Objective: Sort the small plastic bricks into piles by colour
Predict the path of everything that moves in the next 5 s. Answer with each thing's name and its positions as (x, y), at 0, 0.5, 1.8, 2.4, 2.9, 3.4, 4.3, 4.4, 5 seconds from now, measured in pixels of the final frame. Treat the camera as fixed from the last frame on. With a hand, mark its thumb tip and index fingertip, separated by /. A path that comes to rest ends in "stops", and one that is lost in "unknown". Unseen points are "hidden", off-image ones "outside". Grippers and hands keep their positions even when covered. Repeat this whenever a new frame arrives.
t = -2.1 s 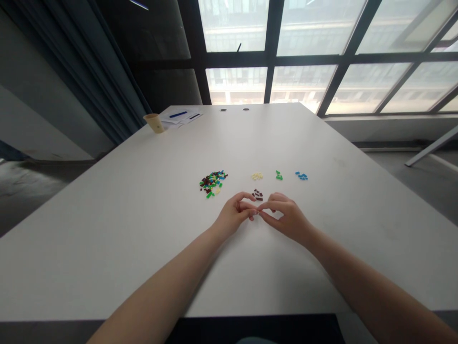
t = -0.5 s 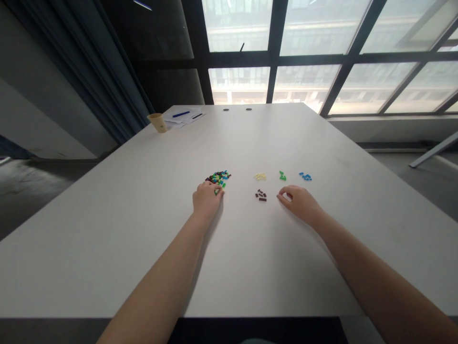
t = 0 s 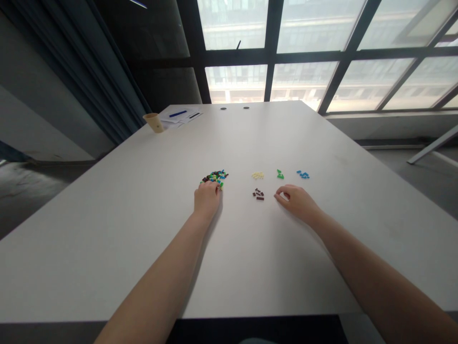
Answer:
pale yellow brick: hidden hidden (254, 204) (248, 203) (250, 170) hidden hidden hidden hidden
green brick: (210, 195) (210, 195) (210, 195) (210, 195) (210, 195) (218, 194) (235, 189) (249, 198) (257, 209)
left hand: (218, 188)/(220, 188) (219, 184)/(223, 182) (256, 203)/(258, 203) (253, 200)/(257, 203) (226, 187)/(228, 186) (205, 177)/(207, 175) (236, 193)/(239, 189) (251, 198)/(252, 194) (258, 210)/(260, 207)
right hand: (277, 195)/(276, 198) (276, 195)/(276, 198) (270, 201)/(264, 197) (254, 206)/(249, 203) (254, 170)/(252, 170) (256, 166)/(255, 170) (272, 209)/(284, 215) stops

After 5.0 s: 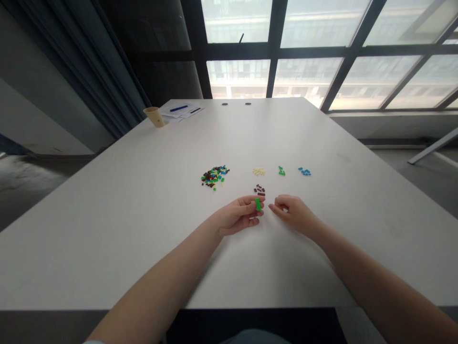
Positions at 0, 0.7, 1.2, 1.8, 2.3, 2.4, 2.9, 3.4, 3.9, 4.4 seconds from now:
green brick: (258, 204) (264, 210) (288, 173) (284, 171) stops
green brick: (222, 180) (222, 180) (222, 180) (222, 180) (222, 180) (226, 181) (238, 186) (256, 194) (259, 202) (260, 198)
left hand: (259, 205)/(262, 201) (265, 210)/(266, 206) (260, 203)/(262, 207) (236, 183)/(238, 184) (220, 181)/(224, 175) (221, 182)/(225, 178) (221, 179)/(224, 178) (252, 193)/(255, 193) (256, 197)/(259, 196) (256, 200)/(259, 194)
right hand: (272, 207)/(284, 213) (265, 217)/(261, 208) (290, 175)/(289, 171) (285, 170)/(290, 177) (272, 196)/(285, 201) stops

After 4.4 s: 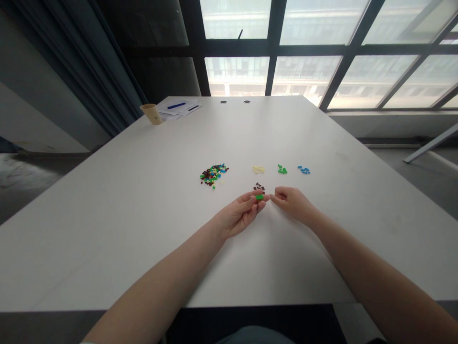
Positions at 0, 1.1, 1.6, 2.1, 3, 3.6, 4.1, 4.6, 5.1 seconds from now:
green brick: (260, 197) (262, 203) (260, 187) hidden hidden hidden hidden hidden hidden
pale yellow brick: hidden hidden hidden hidden hidden (245, 187) (259, 207) (258, 202) (257, 195)
left hand: (256, 198)/(260, 193) (264, 204)/(266, 203) (256, 193)/(262, 196) (260, 196)/(263, 202) (218, 182)/(221, 181) (244, 186)/(242, 186) (262, 207)/(255, 205) (261, 204)/(258, 204) (257, 197)/(259, 197)
right hand: (272, 196)/(284, 201) (264, 208)/(259, 205) (262, 188)/(261, 188) (275, 166)/(276, 166) (279, 183)/(295, 190) (279, 185)/(294, 192) (276, 187)/(290, 195) (264, 205)/(257, 203) (261, 196)/(257, 197)

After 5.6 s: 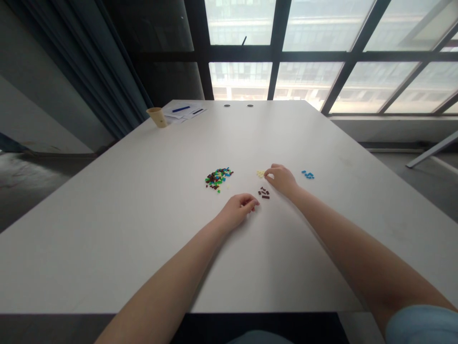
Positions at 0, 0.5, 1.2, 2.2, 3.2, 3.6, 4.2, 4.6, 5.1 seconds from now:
pale yellow brick: (226, 188) (226, 188) hidden (267, 200) (270, 208) (275, 184) (269, 176) hidden hidden
left hand: (258, 203)/(258, 207) (252, 195)/(253, 200) (230, 187)/(231, 187) (264, 208)/(267, 202) (265, 212)/(270, 207) (259, 203)/(253, 209) (261, 215)/(254, 219) (218, 179)/(220, 181) (217, 187)/(222, 188)
right hand: (268, 176)/(264, 178) (269, 175)/(266, 176) (287, 206)/(283, 208) (288, 207)/(285, 209) (275, 209)/(272, 209) (276, 183)/(275, 185) (270, 177)/(271, 177) (276, 177)/(272, 176) (279, 190)/(275, 189)

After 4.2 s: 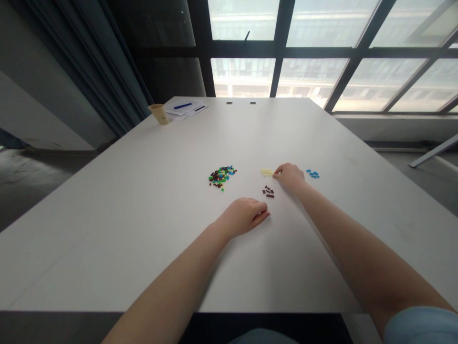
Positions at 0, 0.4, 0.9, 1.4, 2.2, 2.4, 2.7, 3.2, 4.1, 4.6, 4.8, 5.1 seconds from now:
pale yellow brick: hidden hidden hidden hidden (273, 210) (271, 208) (270, 200) (273, 206) (266, 167) hidden hidden hidden
small green brick: (223, 190) (223, 190) (223, 190) (223, 190) (223, 190) (223, 190) (223, 190) (223, 190) (223, 190) (223, 190) (228, 191) (236, 193)
left hand: (268, 214)/(260, 219) (223, 177)/(225, 179) (222, 186)/(227, 186) (239, 183)/(237, 182) (276, 212)/(271, 211) (275, 210)/(270, 208) (275, 201)/(269, 202) (277, 206)/(273, 211) (260, 190)/(262, 197) (223, 177)/(226, 175) (222, 190)/(226, 187) (226, 192)/(228, 192)
right hand: (275, 176)/(276, 175) (282, 176)/(277, 175) (285, 189)/(281, 188) (290, 192)/(286, 194) (288, 195)/(284, 197) (287, 196)/(284, 199) (285, 203)/(280, 201) (279, 208)/(272, 208) (268, 167)/(266, 166) (277, 171)/(277, 174) (281, 193)/(286, 200) (287, 200)/(295, 209)

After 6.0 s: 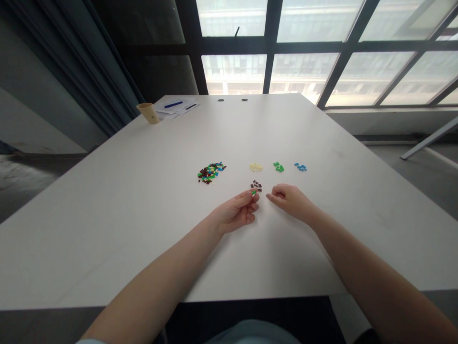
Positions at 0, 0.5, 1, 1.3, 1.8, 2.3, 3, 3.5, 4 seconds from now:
small green brick: (254, 192) (254, 193) (258, 198) (277, 166) (274, 165) hidden hidden hidden hidden
left hand: (254, 192)/(255, 194) (257, 196)/(256, 194) (260, 199)/(260, 198) (257, 197)/(257, 196) (256, 199)/(255, 198) (217, 176)/(220, 175) (216, 183)/(218, 183) (257, 203)/(257, 200) (257, 202)/(259, 202)
right hand: (270, 196)/(280, 202) (267, 193)/(267, 195) (262, 199)/(257, 199) (279, 167)/(277, 167) (277, 167)/(275, 167) (274, 176)/(282, 184) (267, 194)/(277, 200) (265, 195)/(277, 201) (263, 198)/(257, 197)

